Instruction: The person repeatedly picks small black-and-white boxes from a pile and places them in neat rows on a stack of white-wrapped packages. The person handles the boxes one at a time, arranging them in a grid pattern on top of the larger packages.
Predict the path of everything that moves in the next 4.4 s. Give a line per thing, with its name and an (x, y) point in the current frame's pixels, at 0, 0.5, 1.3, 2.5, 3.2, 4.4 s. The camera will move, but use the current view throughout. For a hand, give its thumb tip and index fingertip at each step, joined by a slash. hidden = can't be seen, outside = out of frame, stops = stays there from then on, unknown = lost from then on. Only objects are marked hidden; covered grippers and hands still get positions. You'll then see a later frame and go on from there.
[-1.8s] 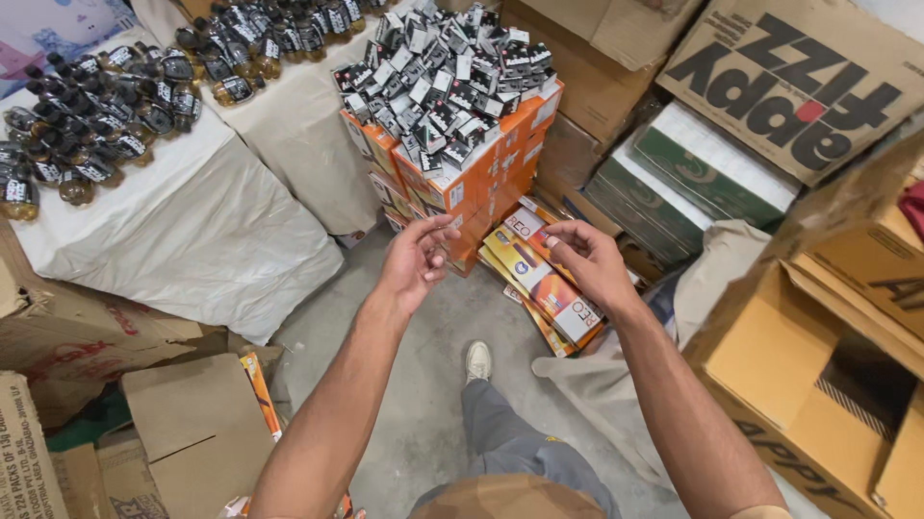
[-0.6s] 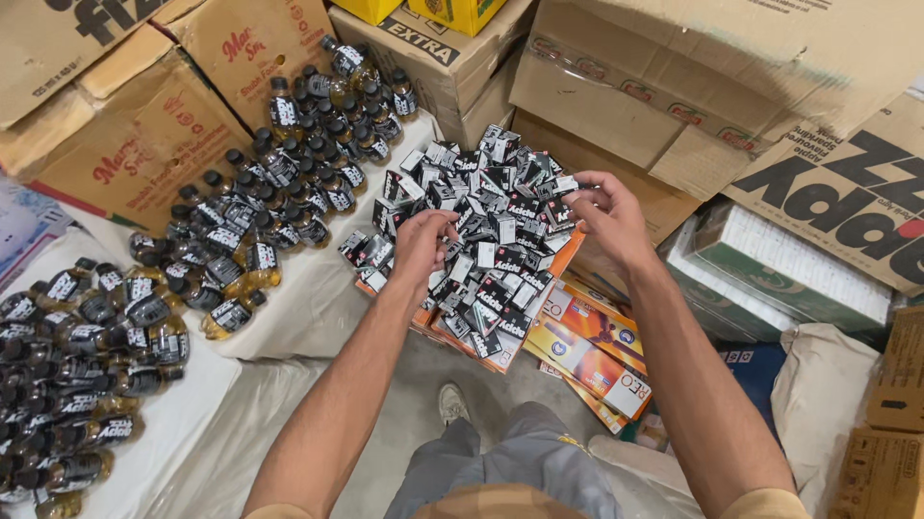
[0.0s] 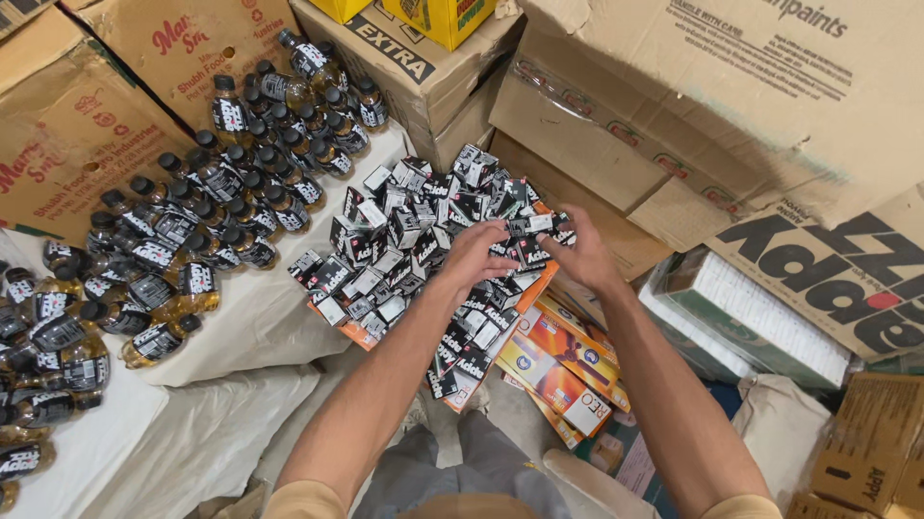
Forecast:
small black-and-white Appy drink carton: (537, 223) (538, 209) (503, 310) outside outside outside
left hand: (502, 230)/(504, 223) (522, 222)/(516, 207) (502, 359)/(489, 321) outside outside outside
right hand: (543, 238)/(564, 208) (543, 212)/(559, 184) (516, 349)/(525, 302) outside outside outside

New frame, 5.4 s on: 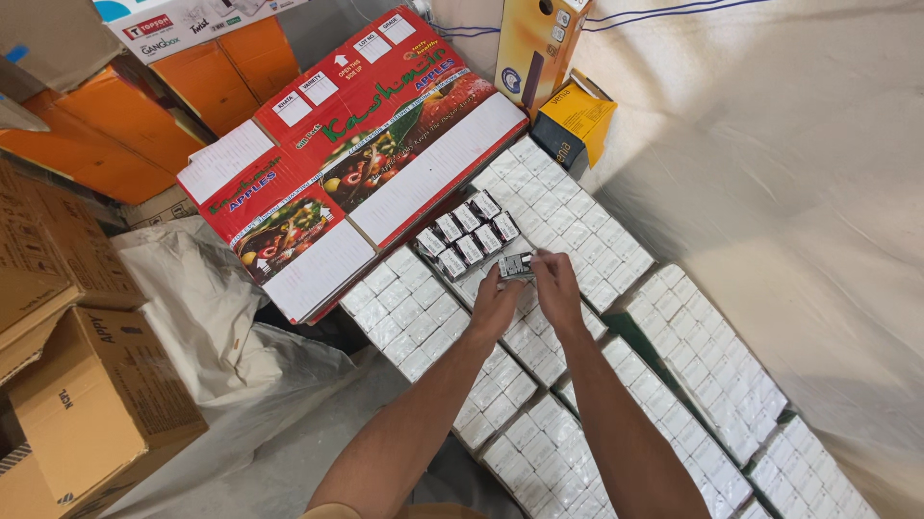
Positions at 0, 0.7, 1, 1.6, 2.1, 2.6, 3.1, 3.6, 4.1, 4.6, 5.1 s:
left hand: (524, 281)/(501, 263) (535, 279)/(507, 262) (504, 289)/(499, 263) (297, 380)/(303, 348) outside outside outside outside outside outside outside
right hand: (531, 256)/(535, 257) (528, 260)/(536, 254) (535, 270)/(539, 260) (354, 330)/(348, 315) outside outside outside outside outside outside outside

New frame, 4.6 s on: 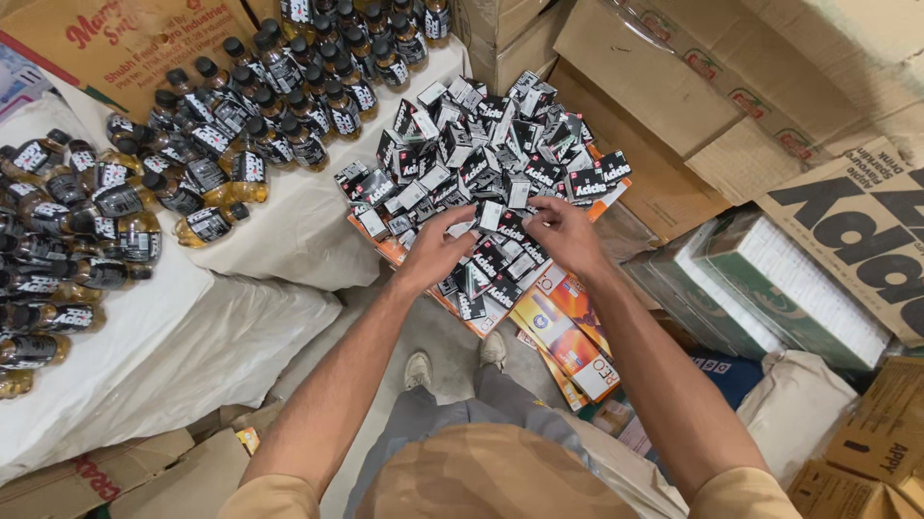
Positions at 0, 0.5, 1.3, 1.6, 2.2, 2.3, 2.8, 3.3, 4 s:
small black-and-white Appy drink carton: (500, 219) (490, 217) (506, 197) (522, 218) (702, 513) outside outside outside outside
left hand: (472, 235)/(472, 207) (470, 237)/(471, 222) (502, 208)/(495, 190) (513, 228)/(512, 200) outside/(714, 494) outside outside outside outside
right hand: (528, 226)/(528, 203) (486, 229)/(493, 194) (510, 222)/(535, 188) (530, 228)/(534, 201) outside outside outside outside outside

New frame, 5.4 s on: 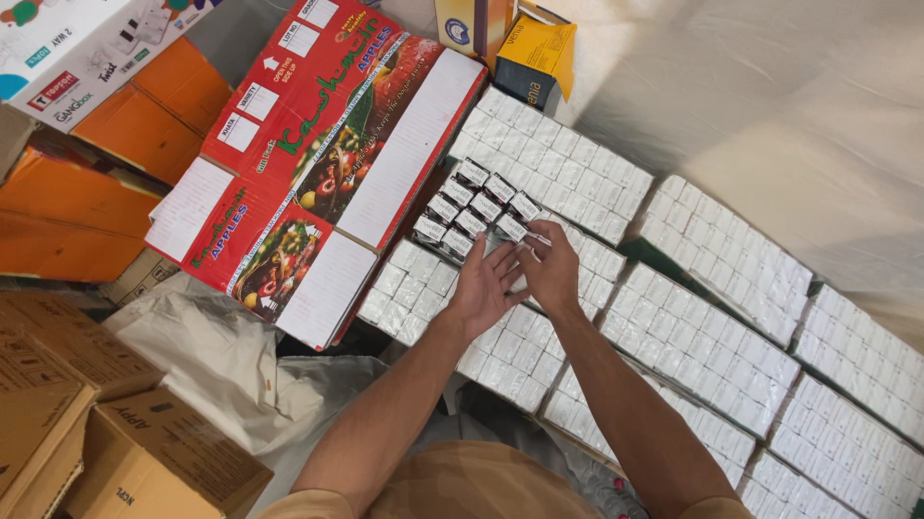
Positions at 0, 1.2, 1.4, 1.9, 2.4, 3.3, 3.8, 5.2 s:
left hand: (480, 231)/(508, 242) (347, 386)/(342, 345) (235, 485)/(234, 446) outside outside outside outside outside
right hand: (520, 251)/(528, 226) (368, 340)/(354, 313) (263, 429)/(246, 405) outside outside outside outside outside

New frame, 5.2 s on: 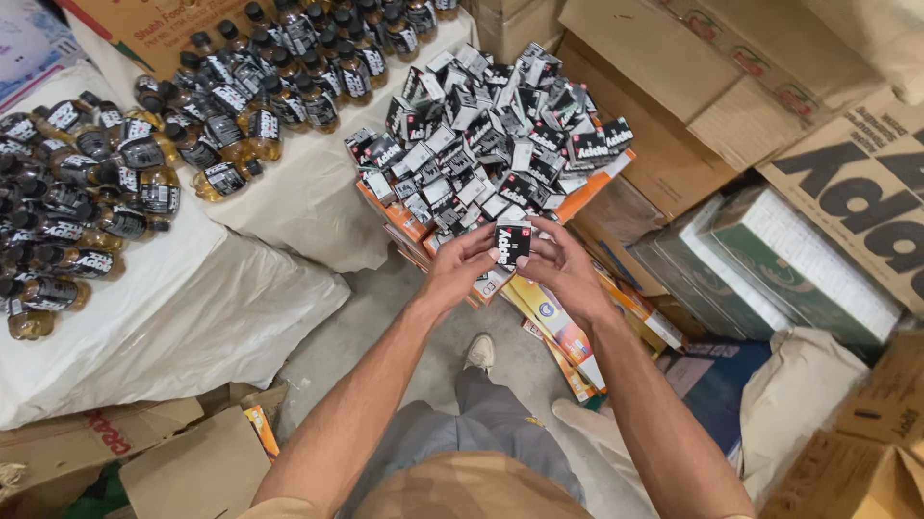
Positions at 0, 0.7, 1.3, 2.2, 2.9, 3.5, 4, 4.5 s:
small black-and-white Appy drink carton: (511, 244) (627, 474) outside outside outside outside outside outside
left hand: (500, 257)/(494, 224) (635, 496)/(646, 477) outside outside outside outside outside outside
right hand: (521, 264)/(533, 218) outside/(660, 518) outside outside outside outside outside outside

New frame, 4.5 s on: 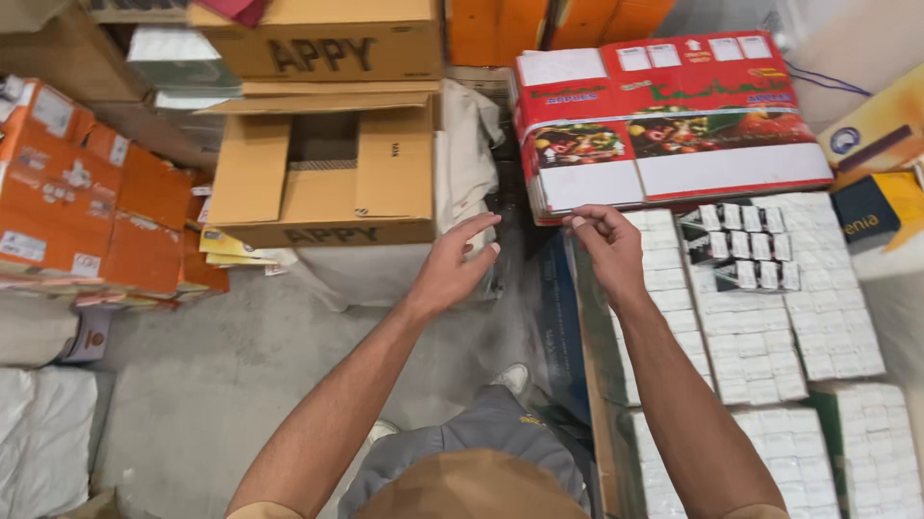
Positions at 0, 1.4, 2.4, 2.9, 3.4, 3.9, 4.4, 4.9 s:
small black-and-white Appy drink carton: hidden hidden outside outside outside outside (157, 362) (376, 414)
left hand: (494, 246)/(498, 216) outside outside outside outside outside (148, 358)/(191, 307) (376, 412)/(416, 376)
right hand: (578, 220)/(576, 211) outside outside outside outside outside (114, 369)/(180, 345) (355, 423)/(405, 410)

